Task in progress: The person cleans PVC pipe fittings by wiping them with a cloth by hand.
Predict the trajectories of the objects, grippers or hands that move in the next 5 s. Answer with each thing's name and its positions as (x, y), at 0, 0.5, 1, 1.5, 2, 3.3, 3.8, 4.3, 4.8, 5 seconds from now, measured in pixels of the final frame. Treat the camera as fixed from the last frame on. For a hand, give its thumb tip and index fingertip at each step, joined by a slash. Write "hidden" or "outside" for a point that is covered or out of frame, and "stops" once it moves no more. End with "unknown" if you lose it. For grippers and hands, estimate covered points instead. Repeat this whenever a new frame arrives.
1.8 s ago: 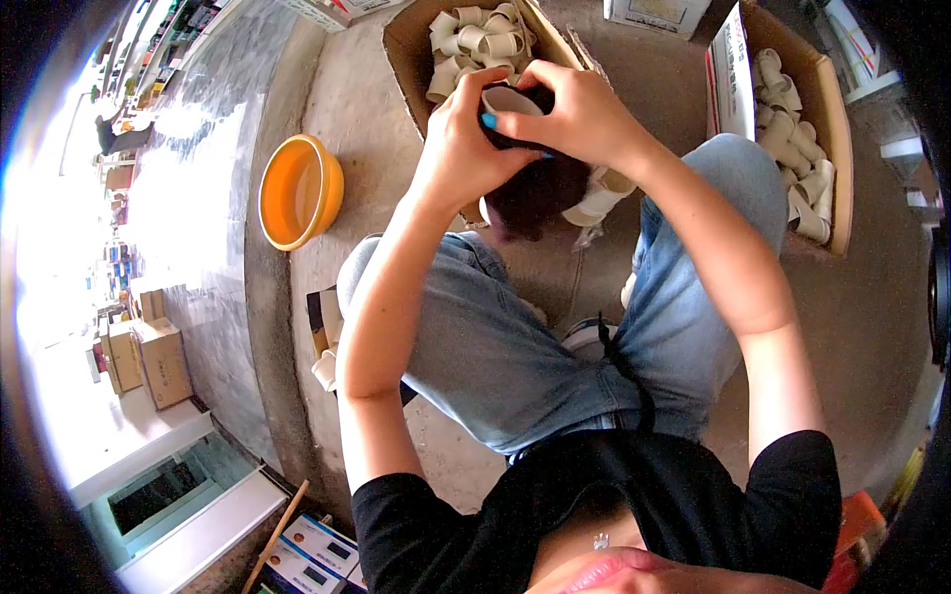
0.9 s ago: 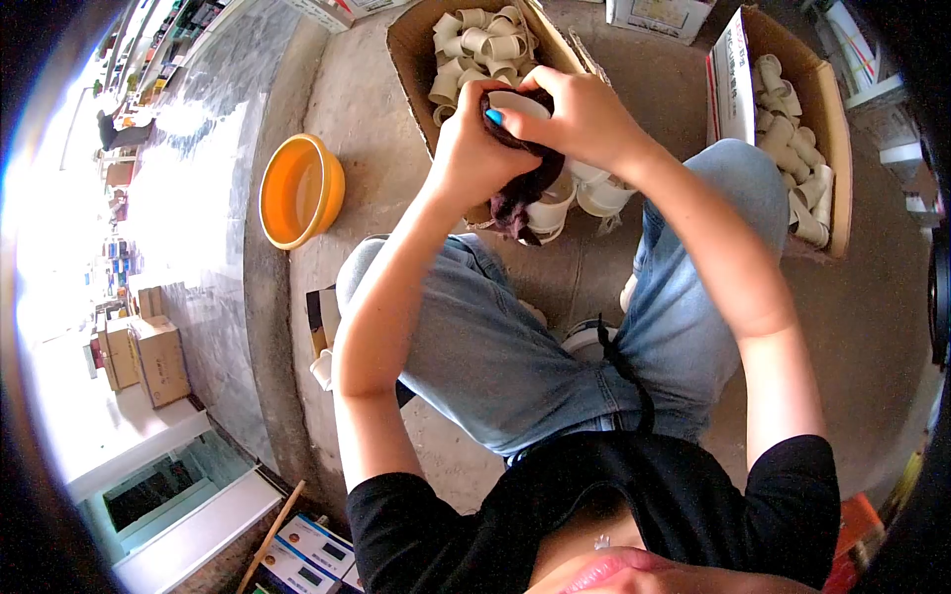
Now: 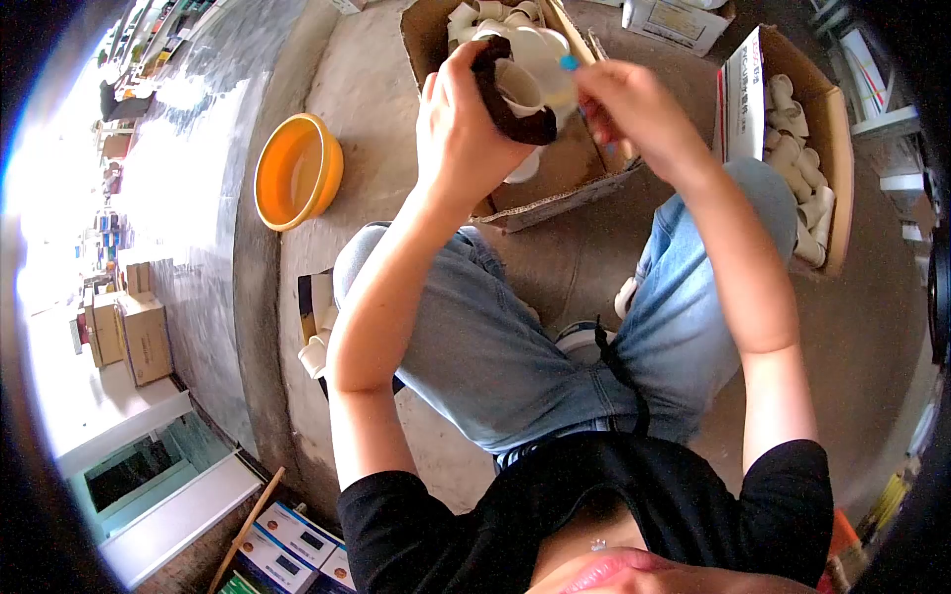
dark brown cloth: (505, 113) (515, 115) (520, 128) (531, 172) (529, 141) (410, 94) (446, 140) (498, 102) (506, 79) (522, 91)
strung bunch of white PVC pipe fittings: (532, 92) (551, 122) (552, 129) (560, 128) (551, 122) (557, 102) (569, 102) (556, 103) (552, 105) (568, 98)
left hand: (527, 121)/(483, 47) (556, 154)/(525, 58) (562, 155)/(519, 71) (544, 163)/(529, 81) (554, 143)/(511, 83) (391, 80)/(359, 62) (411, 87)/(419, 71) (477, 105)/(480, 57) (514, 119)/(544, 61) (503, 117)/(516, 44)
right hand: (562, 85)/(569, 90) (535, 142)/(544, 78) (528, 122)/(555, 96) (548, 150)/(546, 96) (526, 109)/(551, 97) (622, 25)/(574, 28) (626, 25)/(583, 35) (601, 40)/(564, 52) (606, 40)/(565, 46) (612, 36)/(574, 48)

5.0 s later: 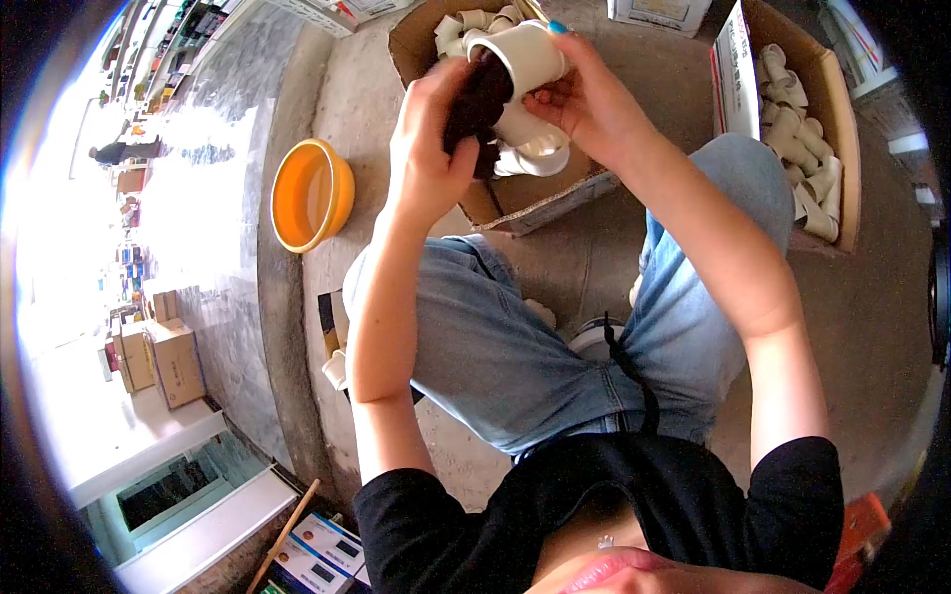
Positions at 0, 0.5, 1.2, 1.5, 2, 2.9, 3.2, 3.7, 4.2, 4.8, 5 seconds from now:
dark brown cloth: (475, 107) (442, 154) (450, 121) (453, 138) (532, 82) (478, 170) (556, 111) (472, 169) (545, 105) (478, 173) (559, 123)
strung bunch of white PVC pipe fittings: (526, 104) (480, 118) (502, 116) (496, 113) (494, 124) (503, 127) (513, 155) (494, 123) (504, 140) (513, 134) (521, 141)
left hand: (465, 134)/(458, 64) (429, 104)/(395, 86) (481, 135)/(453, 75) (493, 147)/(470, 86) (465, 128)/(456, 107) (498, 147)/(481, 121) (479, 159)/(477, 144) (490, 141)/(480, 110) (479, 148)/(469, 126) (491, 154)/(478, 126) (492, 149)/(484, 128)
right hand: (554, 35)/(527, 53) (494, 105)/(485, 83) (538, 47)/(504, 58) (525, 67)/(491, 61) (535, 50)/(553, 56) (523, 147)/(484, 62) (540, 154)/(502, 78) (527, 120)/(501, 70) (517, 149)/(496, 82) (518, 144)/(497, 84) (527, 137)/(506, 113)

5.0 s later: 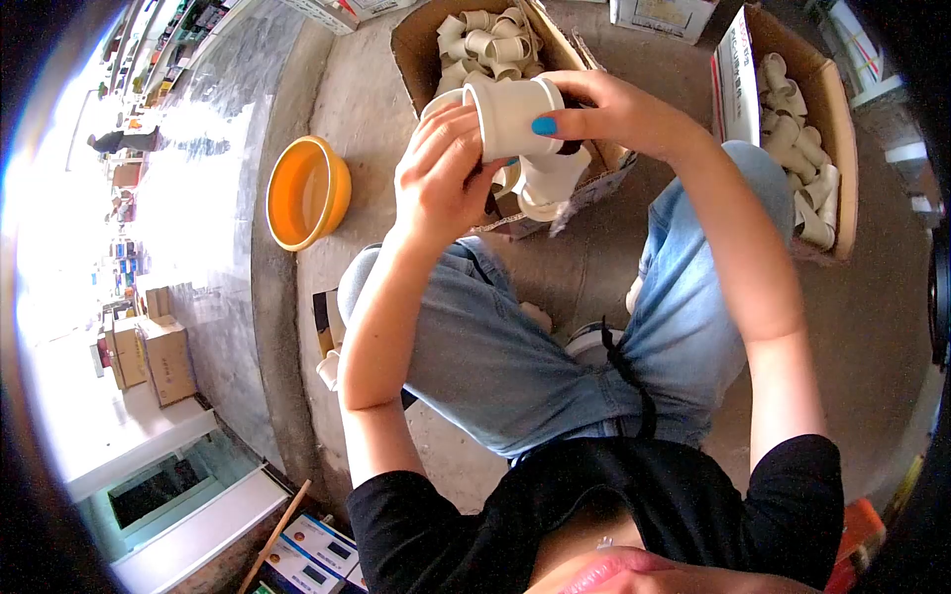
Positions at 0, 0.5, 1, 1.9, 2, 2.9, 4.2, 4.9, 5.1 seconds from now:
dark brown cloth: (571, 126) (496, 177) (558, 105) (557, 108) (546, 112) (565, 104) (485, 175) (504, 178) (492, 176)
strung bunch of white PVC pipe fittings: (532, 143) (509, 127) (512, 133) (506, 141) (502, 134) (519, 133) (503, 127) (500, 122) (511, 130)
left hand: (501, 150)/(496, 128) (502, 145)/(489, 117) (487, 143)/(473, 111) (483, 150)/(468, 121) (491, 150)/(470, 117) (493, 148)/(482, 113) (489, 141)/(472, 101) (506, 149)/(490, 105) (494, 136)/(486, 105)
right hand: (540, 139)/(515, 113) (527, 136)/(505, 69) (529, 147)/(511, 69) (520, 147)/(511, 83) (524, 149)/(507, 69) (534, 139)/(520, 75) (528, 144)/(502, 62) (523, 137)/(498, 73) (537, 133)/(502, 66)

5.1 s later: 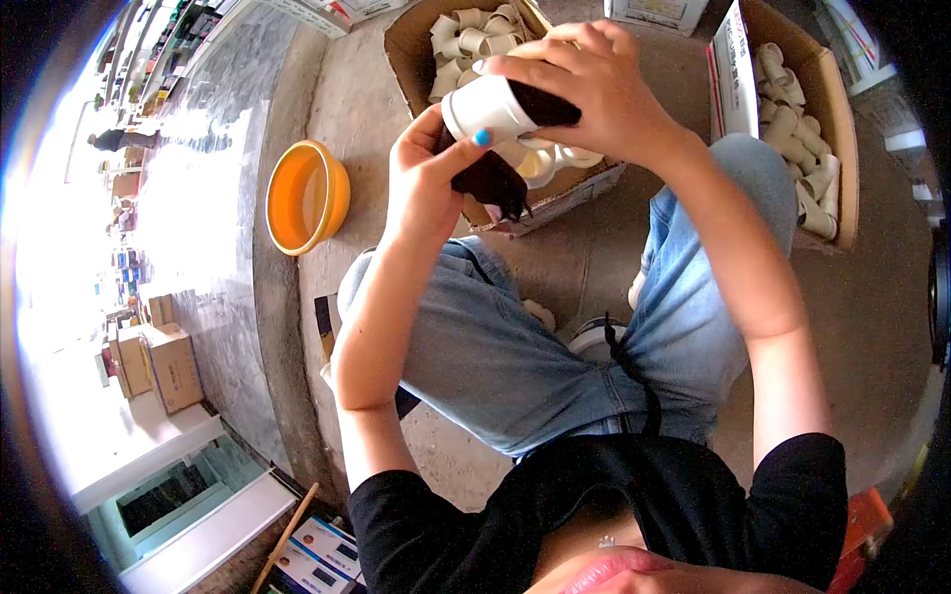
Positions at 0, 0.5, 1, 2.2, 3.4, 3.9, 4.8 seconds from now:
dark brown cloth: (487, 175) (541, 98) (489, 177) (424, 148) (441, 185) (454, 166) (532, 105)
strung bunch of white PVC pipe fittings: (505, 128) (498, 123) (497, 126) (538, 146) (503, 165) (544, 121) (584, 148)
left hand: (488, 135)/(479, 103) (493, 146)/(472, 114) (495, 146)/(481, 113) (395, 118)/(392, 90) (478, 130)/(485, 135) (446, 124)/(455, 128) (526, 153)/(536, 100)
right hand: (533, 130)/(494, 63) (518, 140)/(508, 61) (522, 147)/(496, 71) (624, 65)/(552, 22) (524, 118)/(516, 110) (557, 45)/(545, 53) (552, 73)/(537, 84)

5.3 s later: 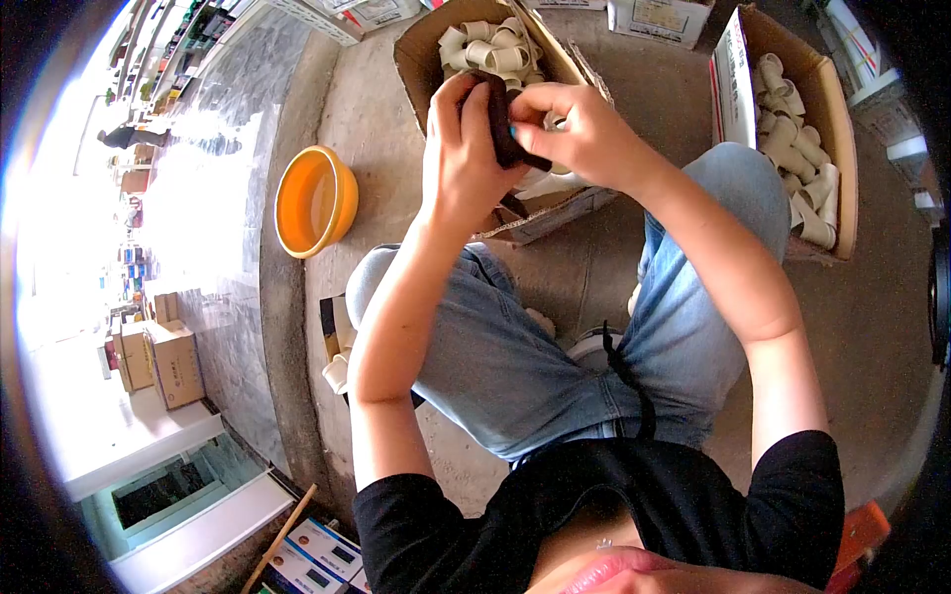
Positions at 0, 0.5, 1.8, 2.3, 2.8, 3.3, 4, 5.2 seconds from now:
dark brown cloth: (502, 126) (503, 143) (483, 136) (489, 147) (493, 167) (499, 156) (488, 147) (490, 146)
strung bunch of white PVC pipe fittings: (547, 175) (521, 153) (517, 151) (520, 148) (527, 161) (527, 189) (519, 146) (525, 170)
left hand: (518, 149)/(485, 84) (535, 173)/(503, 109) (489, 153)/(466, 96) (500, 166)/(479, 99) (513, 199)/(500, 122) (504, 170)/(488, 111) (500, 167)/(479, 98) (500, 162)/(476, 102)
right hand: (515, 137)/(513, 124) (508, 150)/(521, 146) (515, 159)/(502, 108) (513, 167)/(500, 96) (529, 183)/(506, 123) (502, 173)/(518, 137) (519, 149)/(500, 98) (507, 146)/(509, 120)

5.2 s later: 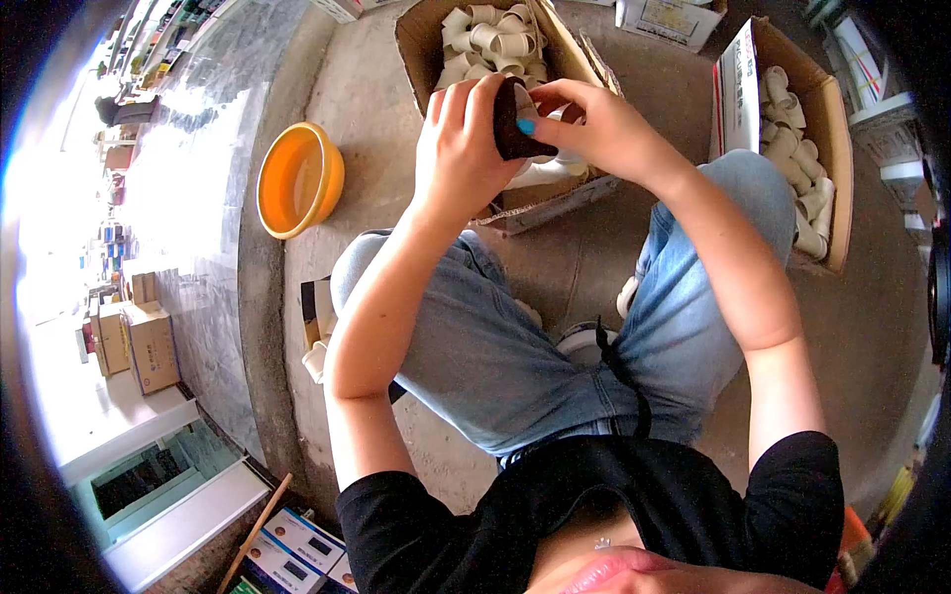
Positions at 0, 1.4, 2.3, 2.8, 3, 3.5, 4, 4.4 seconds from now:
dark brown cloth: (510, 125) (509, 118) (515, 126) (506, 152) (508, 150) (509, 138) stops
strung bunch of white PVC pipe fittings: (544, 154) (533, 125) (543, 121) (541, 117) (541, 128) (541, 133) (540, 120) (543, 136)
left hand: (516, 143)/(502, 76) (509, 138)/(507, 77) (512, 145)/(517, 81) (516, 171)/(506, 105) (523, 175)/(517, 112) (524, 156)/(509, 85) (518, 151)/(510, 91) (509, 154)/(510, 89)
right hand: (528, 127)/(529, 101) (519, 147)/(527, 97) (527, 138)/(529, 84) (538, 169)/(519, 107) (530, 160)/(530, 107) (531, 147)/(521, 87) (523, 137)/(525, 90) (533, 153)/(521, 89)

